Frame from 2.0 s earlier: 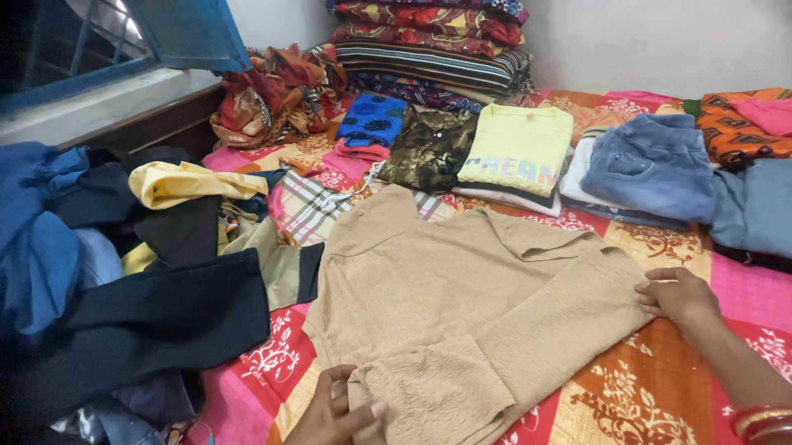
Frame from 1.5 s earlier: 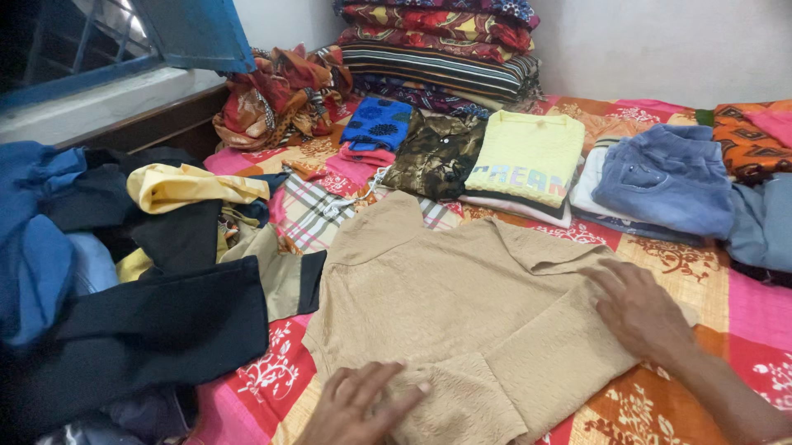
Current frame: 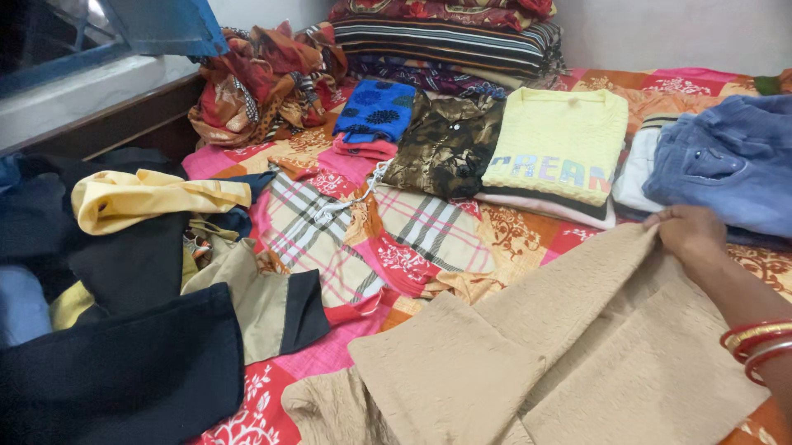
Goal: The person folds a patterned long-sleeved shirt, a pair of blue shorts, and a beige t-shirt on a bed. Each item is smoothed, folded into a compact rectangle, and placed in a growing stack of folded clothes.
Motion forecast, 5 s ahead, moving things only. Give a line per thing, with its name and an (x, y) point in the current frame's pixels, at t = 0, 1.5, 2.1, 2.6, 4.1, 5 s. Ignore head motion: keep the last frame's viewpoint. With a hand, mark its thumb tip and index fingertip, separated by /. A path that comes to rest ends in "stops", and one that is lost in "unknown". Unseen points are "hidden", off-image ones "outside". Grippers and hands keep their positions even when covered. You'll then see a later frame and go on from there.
beige t-shirt: (544, 365) (521, 360) (504, 360) (523, 372) (531, 394) (512, 406)
left hand: outside/(400, 430) (516, 428)/(511, 369) outside/(556, 399) (579, 438)/(564, 390) (446, 325)/(445, 295) (343, 405)/(345, 411)
right hand: (667, 228)/(649, 225) (652, 274)/(654, 245) (639, 296)/(652, 289) (708, 297)/(728, 294) (593, 295)/(597, 261) (401, 442)/(432, 424)

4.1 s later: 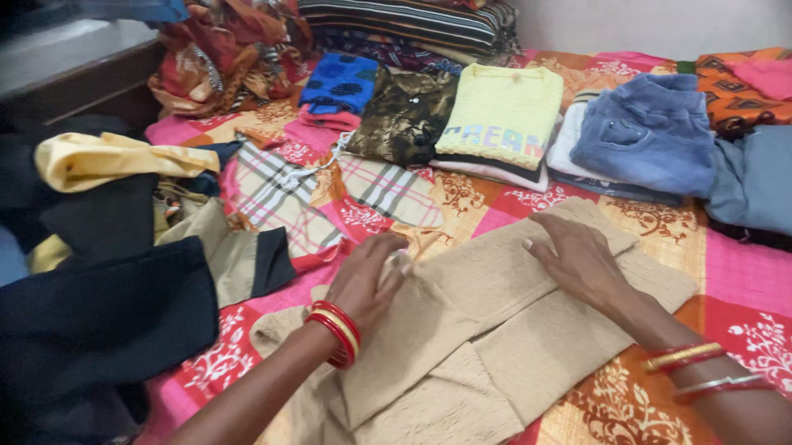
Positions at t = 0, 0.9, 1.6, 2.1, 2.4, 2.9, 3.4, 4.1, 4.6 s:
beige t-shirt: (476, 328) (458, 335) (447, 346) (439, 357) (480, 343) (484, 325) (482, 330) (479, 332) (472, 339)
left hand: (401, 273)/(400, 248) (313, 350)/(316, 357) (357, 407)/(341, 398) outside/(383, 440) (343, 390)/(329, 372) (374, 340)/(346, 329) (347, 356)/(329, 361) (348, 334)/(326, 342) (330, 350)/(315, 345)
right hand: (528, 243)/(532, 215) (363, 371)/(392, 358) outside/(384, 428) (448, 392)/(451, 376) (404, 410)/(396, 378) (464, 367)/(482, 356) (471, 351)/(489, 345) (454, 303)/(462, 292) (439, 316)/(442, 287)

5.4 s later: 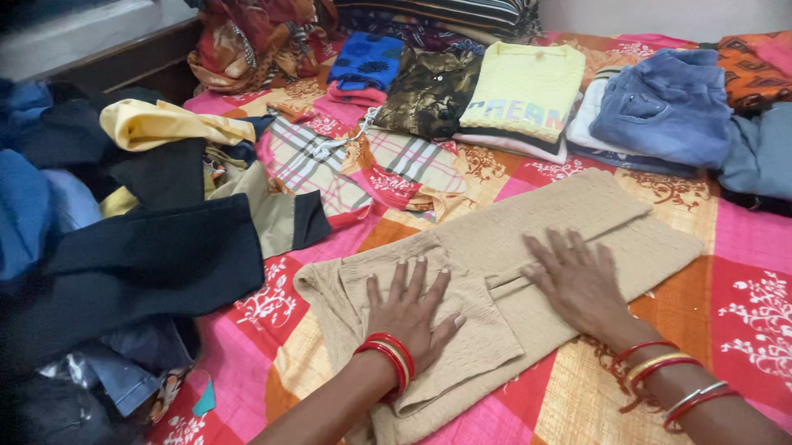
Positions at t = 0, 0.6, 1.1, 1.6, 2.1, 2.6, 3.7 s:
beige t-shirt: (501, 284) (494, 287) (487, 287) (454, 310) (443, 319) (428, 333) (523, 190)
left hand: (466, 318)/(448, 264) (520, 307)/(501, 266) (476, 225)/(507, 248) (357, 227)/(401, 251) (350, 269)/(340, 238) (407, 278)/(388, 242) (430, 200)/(431, 177)
right hand: (529, 273)/(530, 235) (612, 221)/(651, 211) (572, 199)/(590, 174) (386, 313)/(384, 282) (383, 323)/(382, 295) (477, 292)/(496, 253) (548, 260)/(519, 222)

